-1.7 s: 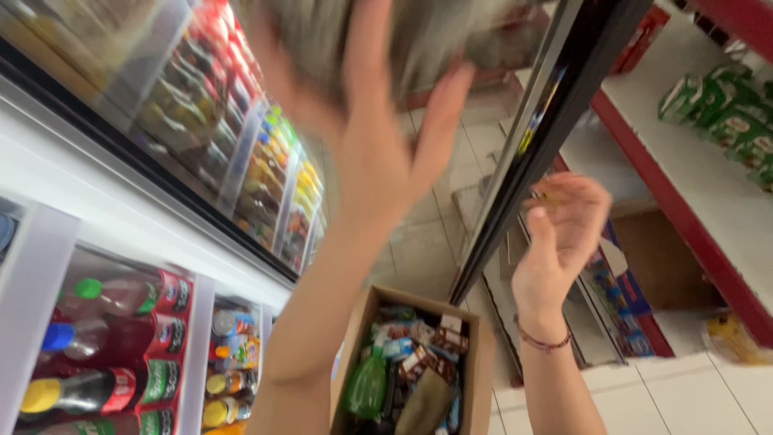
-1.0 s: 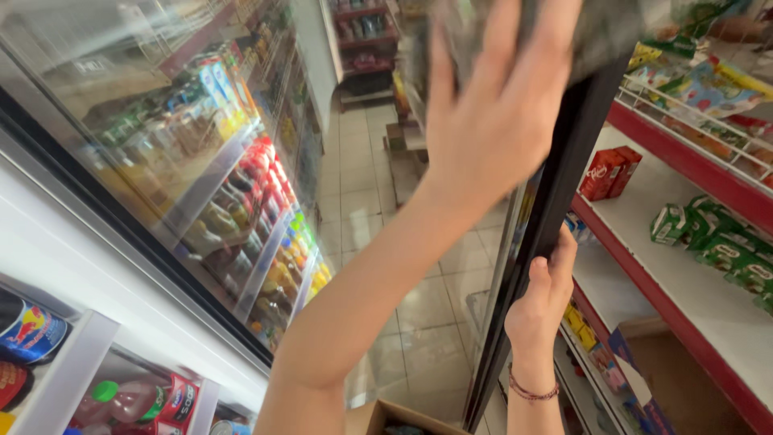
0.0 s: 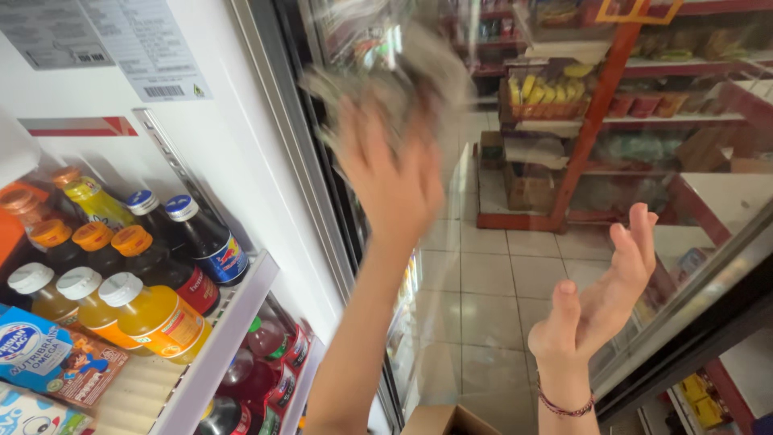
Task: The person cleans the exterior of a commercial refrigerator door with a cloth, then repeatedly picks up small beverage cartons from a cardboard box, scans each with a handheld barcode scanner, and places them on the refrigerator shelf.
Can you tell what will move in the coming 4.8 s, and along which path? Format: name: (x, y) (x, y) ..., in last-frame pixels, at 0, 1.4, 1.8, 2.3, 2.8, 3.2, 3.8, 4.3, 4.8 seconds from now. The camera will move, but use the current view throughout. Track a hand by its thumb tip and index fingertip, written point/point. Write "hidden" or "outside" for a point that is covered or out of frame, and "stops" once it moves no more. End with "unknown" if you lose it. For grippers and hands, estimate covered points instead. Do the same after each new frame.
grey-green patterned cleaning cloth: (393, 103) (537, 356) (600, 225) (628, 324) (521, 397) (533, 393) (469, 337) (460, 303) (446, 355)
left hand: (422, 166)/(416, 138) (520, 381)/(558, 364) (598, 302)/(624, 301) (607, 371)/(644, 367) (540, 407)/(576, 413) (524, 404)/(554, 408) (471, 352)/(478, 352) (454, 324)/(467, 314) (447, 359)/(458, 346)
right hand: (571, 277)/(618, 229) (607, 365)/(617, 347) (621, 391)/(633, 377) outside/(695, 430) outside/(643, 432) outside/(595, 431) (527, 434)/(527, 418) (506, 420)/(504, 404) (495, 421)/(491, 405)

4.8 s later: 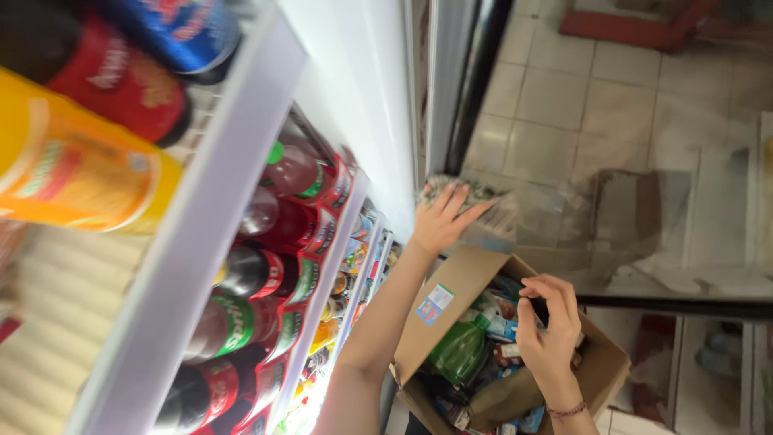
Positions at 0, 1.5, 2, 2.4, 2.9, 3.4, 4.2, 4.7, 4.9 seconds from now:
grey-green patterned cleaning cloth: (469, 208) hidden (316, 30) (178, 272) (172, 332) (116, 411) (400, 221) (406, 174) (414, 210)

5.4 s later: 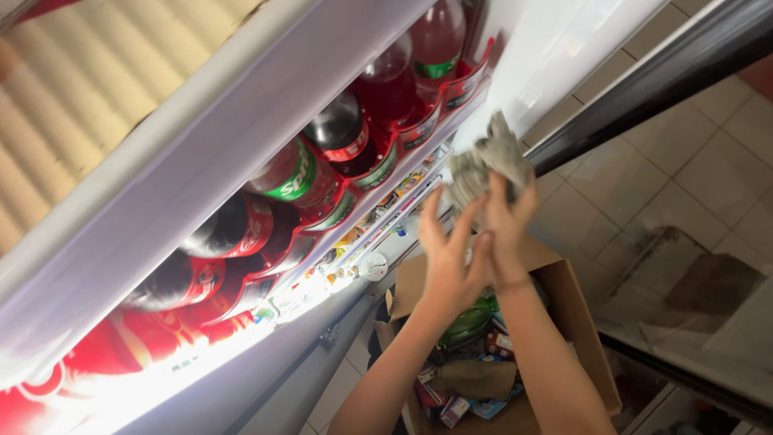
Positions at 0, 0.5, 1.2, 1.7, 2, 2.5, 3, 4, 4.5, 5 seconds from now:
grey-green patterned cleaning cloth: (487, 167) (380, 212) (329, 261) (259, 334) (294, 336) (236, 334) hidden hidden hidden hidden
left hand: (484, 241)/(480, 208) (395, 282)/(382, 263) (368, 341)/(357, 331) (381, 384)/(376, 392) (367, 425)/(361, 432) outside unknown
right hand: (499, 165)/(509, 146) (380, 223)/(386, 201) (333, 274)/(325, 253) (290, 361)/(265, 333) (294, 358)/(273, 339) (250, 372)/(220, 379) unknown

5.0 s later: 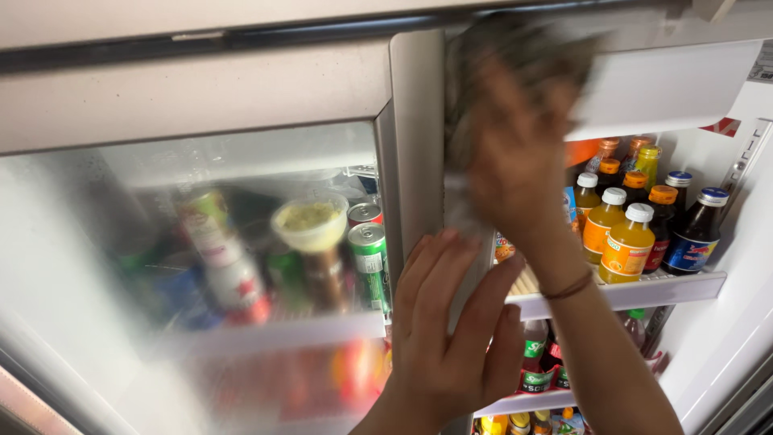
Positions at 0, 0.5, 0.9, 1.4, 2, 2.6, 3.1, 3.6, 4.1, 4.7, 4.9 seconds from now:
grey-green patterned cleaning cloth: (517, 85) (484, 104) (500, 76) (754, 30) outside (761, 406) outside outside outside outside outside
left hand: (507, 299)/(508, 254) (557, 126)/(505, 76) (528, 113)/(549, 57) outside outside outside outside outside outside outside outside
right hand: (494, 137)/(486, 95) (561, 146)/(558, 135) (711, 113)/(721, 94) outside outside outside outside outside outside outside outside

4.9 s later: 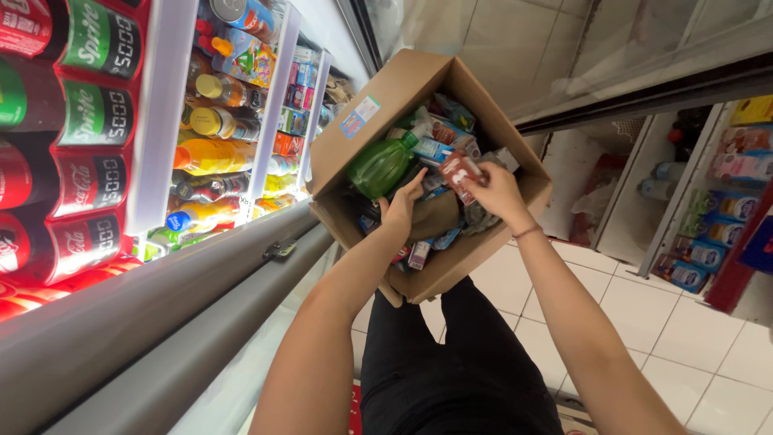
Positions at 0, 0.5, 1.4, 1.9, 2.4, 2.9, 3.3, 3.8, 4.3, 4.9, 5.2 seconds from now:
black handheld barcode scanner: hidden (430, 188) (431, 350) (205, 429) hidden outside outside (186, 311) (406, 255) (410, 239) (410, 234)
brown Clevo chocolate milk carton: (463, 176) (511, 191) (477, 176) (220, 170) hidden outside outside outside stops
brown Clevo chocolate milk carton: hidden hidden hidden hidden hidden hidden hidden hidden hidden (471, 186) (494, 165)
left hand: (377, 195)/(402, 186) (420, 206)/(412, 192) (439, 394)/(407, 351) outside/(173, 388) unknown
right hand: (463, 181)/(473, 168) (523, 198)/(512, 179) (491, 208)/(461, 139) (200, 234)/(158, 135) unknown

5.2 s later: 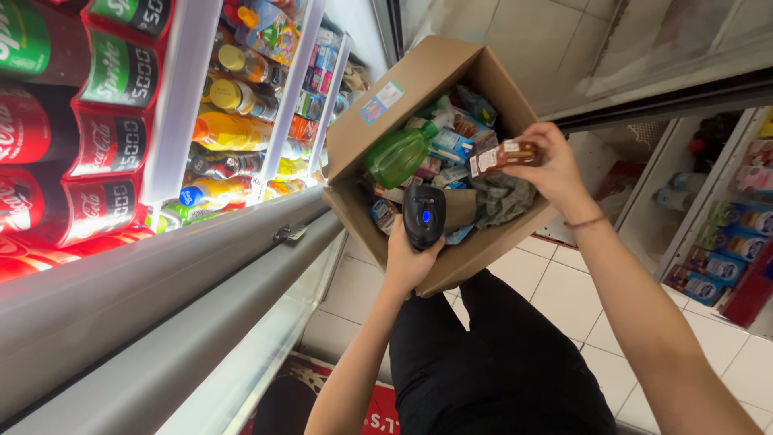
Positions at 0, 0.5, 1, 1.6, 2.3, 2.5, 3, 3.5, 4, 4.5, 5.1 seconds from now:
black handheld barcode scanner: (424, 215) (467, 295) (455, 324) (231, 397) outside outside outside outside (319, 242) (442, 227) (447, 199)
brown Clevo chocolate milk carton: (505, 157) (507, 190) (504, 179) (337, 67) outside outside outside outside outside hidden hidden
left hand: (443, 240)/(429, 217) (488, 327)/(469, 272) (475, 360)/(468, 325) (273, 374)/(121, 321) outside outside outside outside (353, 258)/(323, 231) (453, 243)/(439, 234) (457, 216)/(445, 205)
right hand: (507, 169)/(517, 139) (539, 181)/(513, 133) (531, 191)/(517, 120) (214, 197)/(178, 86) unknown

